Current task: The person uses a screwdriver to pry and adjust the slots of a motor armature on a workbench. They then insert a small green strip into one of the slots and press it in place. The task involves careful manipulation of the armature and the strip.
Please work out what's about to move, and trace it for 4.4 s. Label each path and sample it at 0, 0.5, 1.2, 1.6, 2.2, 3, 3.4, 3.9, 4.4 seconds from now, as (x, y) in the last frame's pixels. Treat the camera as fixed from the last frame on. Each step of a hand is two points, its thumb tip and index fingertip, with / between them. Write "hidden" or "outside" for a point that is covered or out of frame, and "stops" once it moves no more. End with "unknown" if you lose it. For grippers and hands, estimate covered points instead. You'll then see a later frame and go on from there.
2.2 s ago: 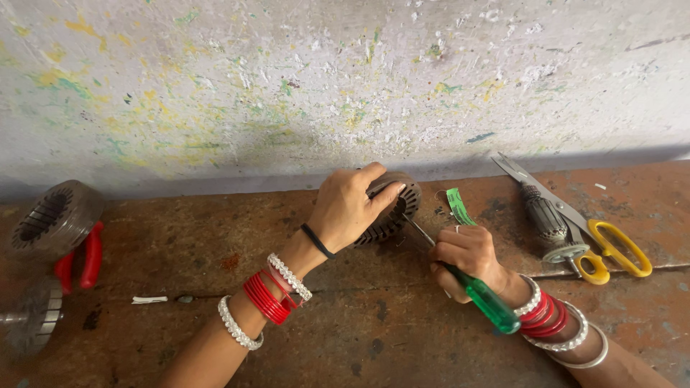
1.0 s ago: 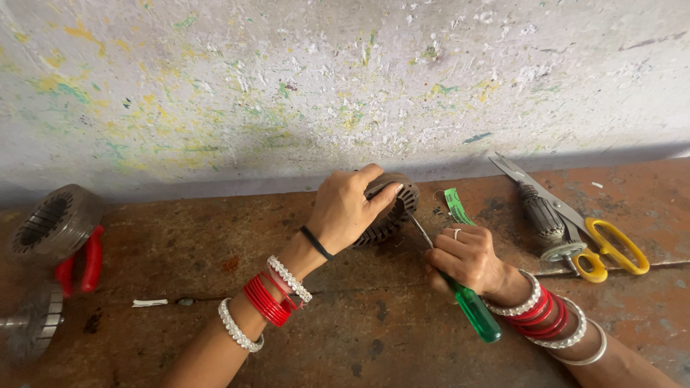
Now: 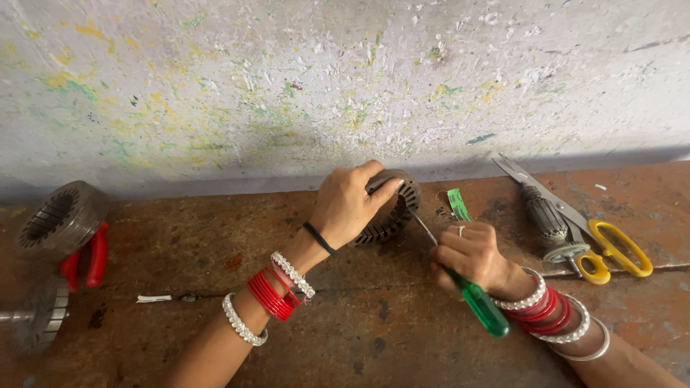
slotted metal stator ring: (385, 206) (378, 207) (390, 210) (374, 203) (388, 202) (372, 235) (370, 236) (371, 243) (380, 242)
green-handled screwdriver: (460, 280) (459, 277) (471, 258) (465, 264) (494, 228) (470, 241) (439, 257) (413, 273) (410, 281)
left hand: (398, 183)/(381, 184) (387, 178)/(374, 178) (403, 191)/(385, 187) (372, 174)/(370, 176) (405, 212)/(395, 195) (409, 281)/(392, 265) (408, 286)/(387, 268) (376, 280)/(360, 197) (374, 293)/(365, 196)
right hand: (438, 256)/(444, 259) (435, 255)/(437, 254) (444, 243)/(444, 243) (440, 243)/(440, 244) (469, 208)/(460, 208) (447, 217)/(449, 217) (438, 230)/(431, 220) (441, 240)/(424, 229) (450, 209)/(463, 193)

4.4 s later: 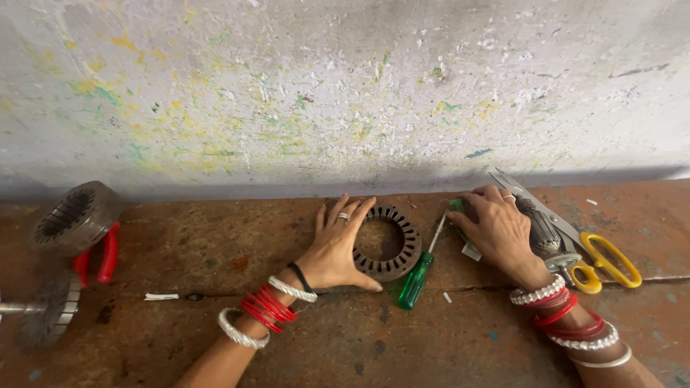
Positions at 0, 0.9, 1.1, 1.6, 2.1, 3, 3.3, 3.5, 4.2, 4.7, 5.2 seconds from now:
small green strip: (457, 208) hidden hidden hidden (353, 220) (416, 197) (413, 203) (408, 205) (402, 218) stops
left hand: (378, 291)/(371, 199) (390, 283)/(370, 203) (389, 285)/(369, 204) (382, 284)/(360, 188) (385, 284)/(348, 182) (384, 280)/(364, 190) (388, 285)/(370, 195) (387, 288)/(372, 198) (364, 278)/(365, 207) (379, 281)/(368, 201) (378, 281)/(369, 202)
right hand: (451, 213)/(463, 198) (409, 217)/(413, 209) (430, 218)/(422, 213) (410, 225)/(401, 210) (371, 243)/(361, 225) (417, 208)/(412, 202) (424, 208)/(417, 196) (420, 203)/(419, 202) (411, 219)/(413, 210) (419, 228)/(403, 209) (426, 236)/(404, 211)

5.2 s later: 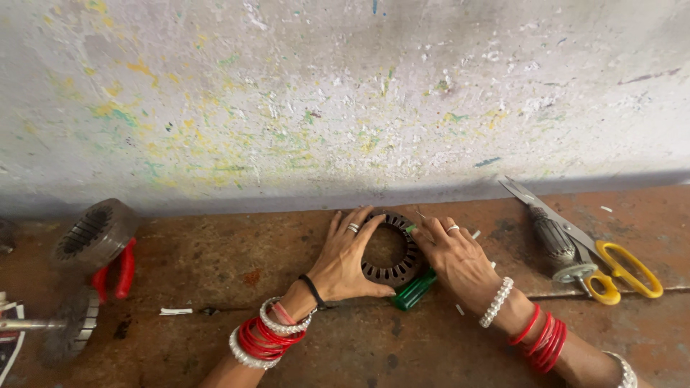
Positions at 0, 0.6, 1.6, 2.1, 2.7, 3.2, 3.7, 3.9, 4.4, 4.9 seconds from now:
small green strip: (411, 228) (410, 226) (409, 229) (411, 236) (408, 228) (412, 251) (412, 240) (411, 229) (414, 242) (411, 250)
left hand: (390, 294)/(379, 214) (389, 296)/(381, 214) (391, 295)/(384, 216) (390, 295)/(383, 215) (399, 294)/(398, 227) (401, 293)/(393, 222) stops
right hand: (438, 247)/(415, 222) (434, 255)/(415, 226) (411, 225)/(428, 219) (417, 236)/(428, 220) (413, 231)/(433, 221) (413, 239)/(423, 225) (415, 241)/(433, 232) (416, 233)/(433, 226) (415, 234)/(434, 228) (411, 240)/(428, 231)

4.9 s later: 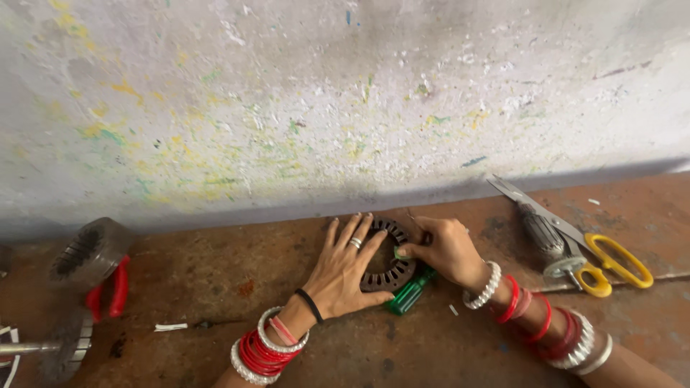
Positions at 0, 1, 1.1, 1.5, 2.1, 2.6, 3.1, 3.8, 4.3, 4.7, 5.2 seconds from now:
slotted metal stator ring: (385, 257) (383, 254) (382, 251) (381, 252) (381, 251) (381, 253) (377, 252) (370, 243) (375, 250) stops
green-handled screwdriver: (425, 277) (425, 277) (425, 277) (425, 277) (425, 277) (426, 270) (415, 266) (403, 245) (432, 188) (414, 201) (410, 208)
small green strip: (400, 253) (396, 242) (395, 244) (395, 244) (483, 230) (480, 242) (475, 260) stops
left hand: (390, 295)/(379, 227) (390, 296)/(378, 228) (391, 295)/(378, 227) (388, 296)/(378, 226) (388, 299)/(380, 229) (388, 299)/(379, 230) (395, 304)/(384, 259) (390, 273)/(382, 265) (393, 275)/(363, 212) (394, 290)/(362, 211) (392, 290)/(361, 211)
right hand: (400, 242)/(417, 233) (400, 244)/(416, 230) (400, 244)/(415, 234) (403, 237)/(414, 225) (471, 233)/(471, 226) (443, 271)/(424, 254) (431, 254)/(428, 246) (402, 251)/(394, 234) (419, 209)/(419, 191) (405, 215)/(406, 196) (401, 215)/(402, 195)

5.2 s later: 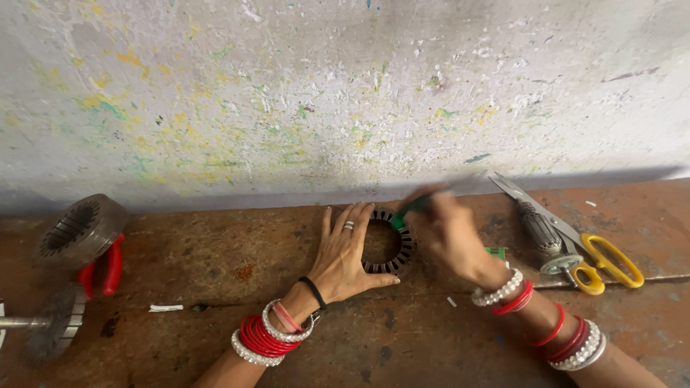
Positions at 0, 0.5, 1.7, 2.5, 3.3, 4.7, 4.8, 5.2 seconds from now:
green-handled screwdriver: (424, 200) (418, 177) (397, 184) (372, 213) (376, 211) (390, 209) (380, 227) (385, 227)
left hand: (398, 283)/(369, 204) (401, 283)/(371, 204) (390, 282)/(348, 186) (335, 214)/(346, 187) (325, 211)/(352, 187) stops
right hand: (412, 209)/(413, 188) (402, 198)/(401, 183) (379, 201)/(381, 184) (371, 231)/(361, 211) (365, 236)/(355, 212) (377, 245)/(367, 234) (377, 252)/(369, 242) (387, 255)/(378, 247)

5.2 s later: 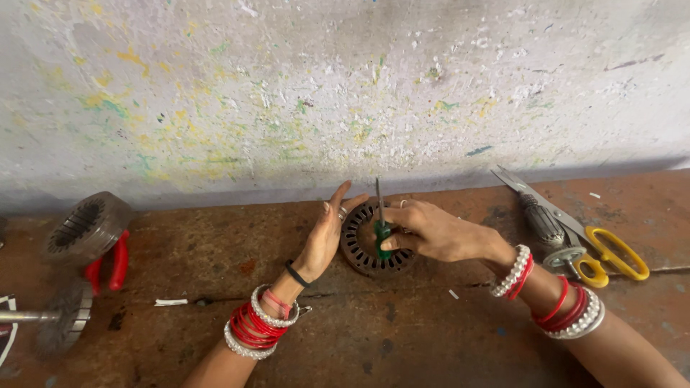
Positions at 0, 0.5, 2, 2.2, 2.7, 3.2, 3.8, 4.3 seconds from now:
green-handled screwdriver: (382, 221) (430, 216) (446, 199) (429, 200) (415, 218) (445, 200) (470, 200) (459, 218)
left hand: (327, 208)/(351, 183) (386, 289)/(381, 208) (390, 284)/(379, 208) (391, 283)/(380, 207) stops
right hand: (384, 248)/(376, 241) (405, 235)/(404, 225) (418, 214)/(417, 205) (420, 215)/(419, 206) (411, 233)/(409, 218) (419, 221)/(418, 211) (479, 209)/(475, 199) (461, 235)/(456, 224)

